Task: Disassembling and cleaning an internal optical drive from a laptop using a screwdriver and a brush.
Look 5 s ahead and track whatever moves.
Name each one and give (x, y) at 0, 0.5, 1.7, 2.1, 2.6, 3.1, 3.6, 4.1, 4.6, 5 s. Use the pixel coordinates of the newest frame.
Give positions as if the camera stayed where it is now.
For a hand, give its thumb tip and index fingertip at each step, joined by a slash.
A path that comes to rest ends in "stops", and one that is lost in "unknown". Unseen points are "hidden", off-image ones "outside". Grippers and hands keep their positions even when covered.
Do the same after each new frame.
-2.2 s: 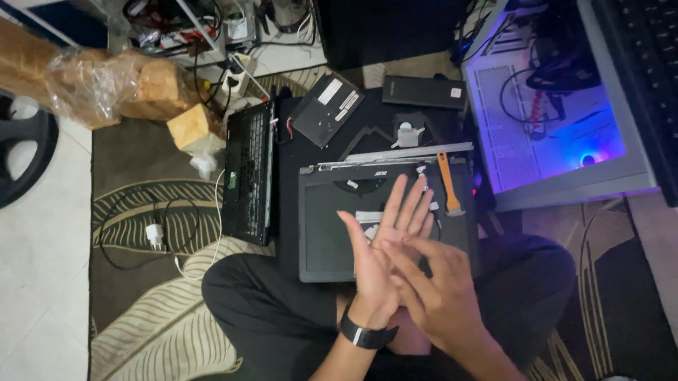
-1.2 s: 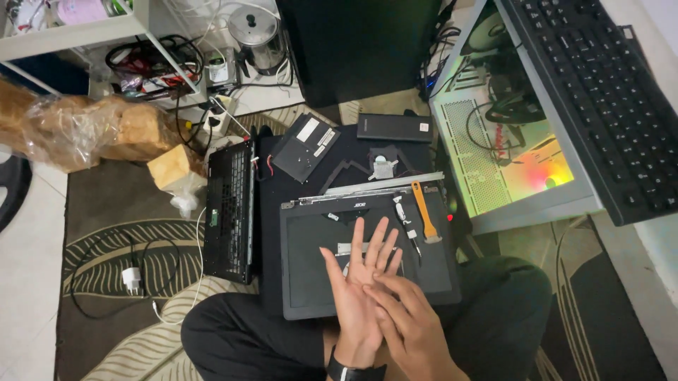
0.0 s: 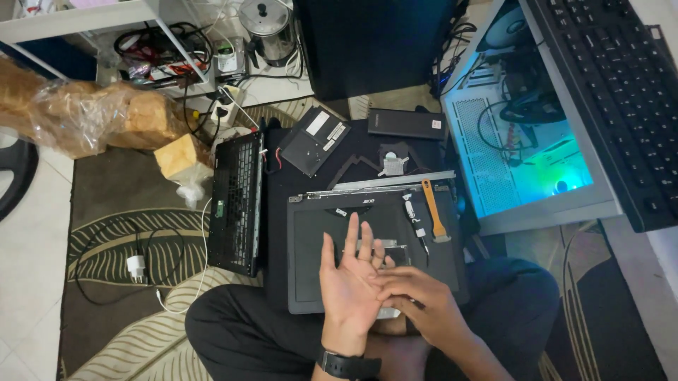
left hand: (328, 235)/(357, 214) (320, 245)/(335, 235) (330, 249)/(339, 249) stops
right hand: (386, 297)/(377, 297) (415, 265)/(413, 273) (401, 219)/(395, 208) (401, 220)/(396, 209) (403, 219)/(399, 209) (401, 222)/(398, 213) (402, 220)/(398, 213) (403, 219)/(399, 215) (407, 219)/(401, 214) (385, 213)/(382, 214)

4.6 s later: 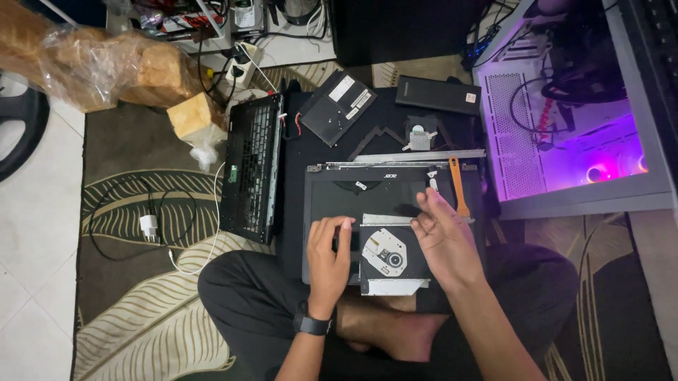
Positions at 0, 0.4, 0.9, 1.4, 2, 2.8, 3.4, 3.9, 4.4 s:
orange-handled brush: (459, 188) (459, 188) (459, 188) (459, 188) (463, 186) (498, 211) (506, 216) (496, 222) (448, 269)
left hand: (347, 222)/(356, 224) (345, 223)/(355, 223) (346, 225)/(355, 223) (346, 224)/(355, 225) (347, 222)/(356, 225) (383, 287)/(405, 292) unknown
right hand: (433, 198)/(426, 192) (410, 190)/(407, 190) (405, 194)/(407, 193) (408, 192)/(407, 188) (451, 172)/(457, 169) (475, 204)/(470, 209) (460, 204)/(464, 212) (474, 208)/(476, 217) (439, 242)/(432, 240)

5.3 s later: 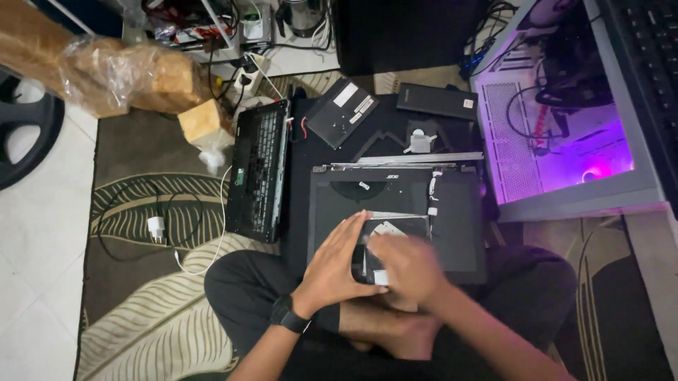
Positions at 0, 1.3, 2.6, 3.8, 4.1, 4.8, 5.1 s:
orange-handled brush: hidden (426, 284) (377, 256) (410, 233) (403, 254) (437, 251) (437, 220)
right hand: (381, 248)/(372, 247) (426, 288)/(410, 277) (379, 258)/(377, 261) (407, 240)/(406, 244) (399, 255)/(398, 257) (436, 253)/(432, 251) (435, 224)/(423, 221)

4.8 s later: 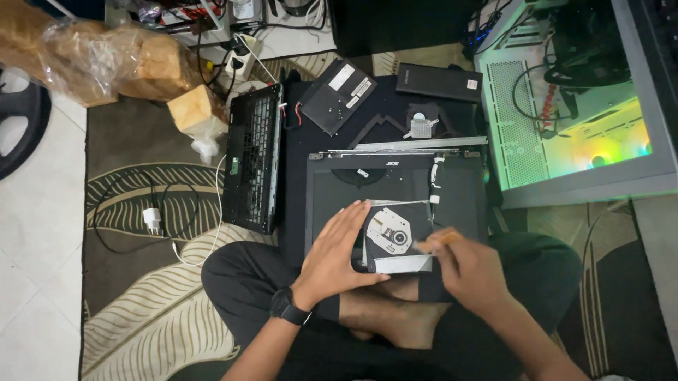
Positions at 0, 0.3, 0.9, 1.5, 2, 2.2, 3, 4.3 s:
orange-handled brush: (440, 241) (440, 209) (423, 258) (407, 249) (431, 258) (415, 264) (388, 249) (383, 250)
right hand: (439, 243)/(435, 241) (438, 213)/(425, 210) (424, 262)/(411, 257) (407, 252)/(404, 247) (427, 256)/(416, 240) (423, 263)/(405, 238) (397, 252)/(383, 226) (395, 251)/(380, 227)

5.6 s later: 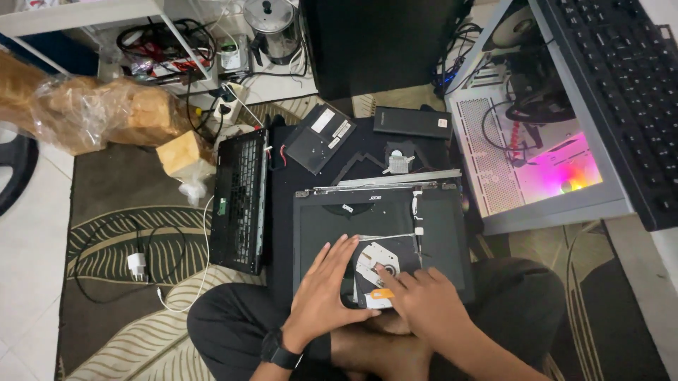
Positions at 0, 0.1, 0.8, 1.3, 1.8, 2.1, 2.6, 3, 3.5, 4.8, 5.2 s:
orange-handled brush: (386, 293) (385, 294) (371, 286) (371, 285) (376, 291) (379, 292) (381, 294) (372, 286) (369, 286) (425, 263) (417, 263)
left hand: (380, 311)/(358, 239) (381, 312)/(358, 239) (381, 310)/(357, 238) (380, 310)/(359, 240) (378, 309)/(361, 241) (379, 310)/(358, 241) (381, 310)/(359, 241) (381, 309)/(362, 241) (380, 310)/(360, 242) (378, 310)/(379, 265) (378, 314)/(368, 263)
right hand: (397, 294)/(379, 265) (397, 296)/(380, 266) (384, 290)/(366, 258) (380, 301)/(367, 258) (395, 298)/(371, 260) (386, 312)/(376, 263) (378, 320)/(375, 265) (386, 301)/(364, 258) (390, 300)/(364, 258) (433, 247)/(416, 255) (423, 252)/(412, 253)

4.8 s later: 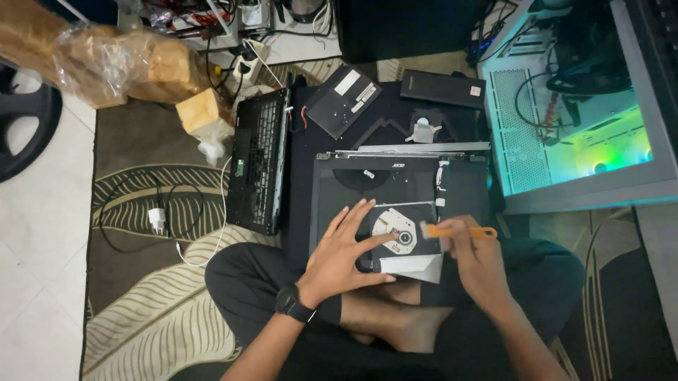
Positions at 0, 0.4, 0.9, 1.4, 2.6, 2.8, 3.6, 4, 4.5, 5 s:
orange-handled brush: (458, 231) (446, 232) (434, 246) (437, 248) (474, 221) (460, 214) (446, 195) stops
black and white screwdriver: (441, 190) (441, 190) (441, 190) (441, 190) (441, 190) (441, 190) (449, 180) (427, 212) (430, 211) (423, 211)
left hand: (394, 280)/(398, 236) (394, 284)/(387, 234) (393, 283)/(385, 214) (395, 280)/(382, 212) (394, 285)/(388, 222) (396, 283)/(388, 221) (395, 281)/(384, 212) (389, 258)/(385, 222) (369, 229)/(373, 223) (354, 214)/(353, 204)
right hand: (457, 222)/(437, 229) (444, 226)/(432, 227) (430, 242)/(424, 251) (434, 243)/(426, 260) (461, 207)/(477, 189) (454, 204)/(474, 180) (439, 187)/(438, 194) (424, 215)/(415, 210) (418, 215)/(413, 211) (413, 217)/(414, 213)

